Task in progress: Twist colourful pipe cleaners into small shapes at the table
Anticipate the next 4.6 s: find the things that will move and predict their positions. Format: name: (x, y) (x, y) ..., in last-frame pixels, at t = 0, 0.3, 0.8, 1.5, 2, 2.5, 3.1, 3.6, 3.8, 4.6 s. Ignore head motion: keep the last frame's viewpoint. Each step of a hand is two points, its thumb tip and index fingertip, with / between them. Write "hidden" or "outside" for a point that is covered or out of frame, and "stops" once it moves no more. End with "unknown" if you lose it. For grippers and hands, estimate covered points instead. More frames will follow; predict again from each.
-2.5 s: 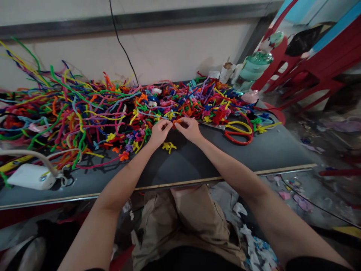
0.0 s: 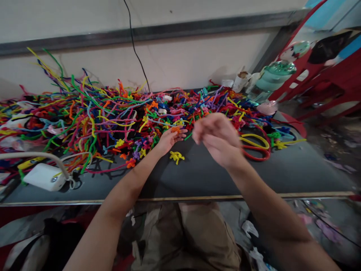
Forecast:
small orange pipe cleaner: (175, 129) (180, 134) (183, 131) (184, 135) stops
left hand: (179, 133)/(182, 129) (186, 136)/(187, 139) (183, 133)/(182, 131) (184, 134)/(182, 134) (185, 134)/(182, 135) (181, 132)/(183, 131) (184, 134)/(184, 134) (183, 133)/(181, 136) (183, 133)/(182, 136) (185, 136)/(185, 128)
right hand: (203, 135)/(203, 126) (186, 133)/(183, 133) (186, 131)/(186, 134) (184, 137)/(186, 143) (186, 137)/(184, 140) (188, 135)/(185, 131) (185, 137)/(186, 139) (183, 137)/(185, 138) (184, 137)/(185, 139) (188, 136)/(186, 136)

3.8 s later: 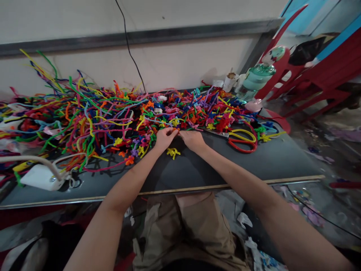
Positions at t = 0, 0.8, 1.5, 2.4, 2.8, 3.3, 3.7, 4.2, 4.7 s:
left hand: (178, 131)/(177, 133) (180, 134)/(180, 126) (180, 132)/(179, 131) (180, 136)/(180, 139) (179, 132)/(179, 128) (178, 134)/(178, 133) (178, 133)/(178, 135) (181, 135)/(177, 140) (180, 136)/(177, 141)

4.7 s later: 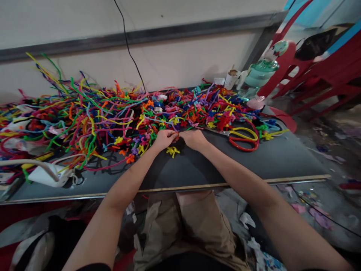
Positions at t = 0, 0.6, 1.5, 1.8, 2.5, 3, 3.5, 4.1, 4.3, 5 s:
small orange pipe cleaner: (178, 136) (179, 131) (179, 135) (180, 137) (179, 127) (179, 128) (179, 128) (178, 128) (180, 131) (182, 133)
left hand: (179, 135)/(177, 140) (178, 130)/(177, 132) (183, 133)/(180, 136) (183, 137)/(179, 139) (178, 130)/(178, 128) (178, 130)/(180, 129) (179, 130)/(178, 130) (177, 129)/(177, 130) (179, 131)/(179, 131) (180, 133)/(181, 133)
right hand: (182, 136)/(179, 138) (182, 132)/(180, 131) (182, 135)/(181, 136) (183, 137)/(182, 140) (182, 126)/(181, 127) (182, 128)/(181, 128) (180, 130)/(181, 132) (179, 128)/(178, 132) (180, 131)/(180, 133) (181, 135)/(181, 134)

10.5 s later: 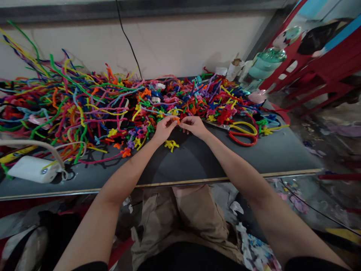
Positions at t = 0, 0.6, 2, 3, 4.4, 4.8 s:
left hand: (177, 121)/(178, 120) (181, 124)/(178, 124) (178, 125)/(179, 123) (178, 124)/(179, 122) (182, 130)/(180, 128) (179, 124)/(179, 122)

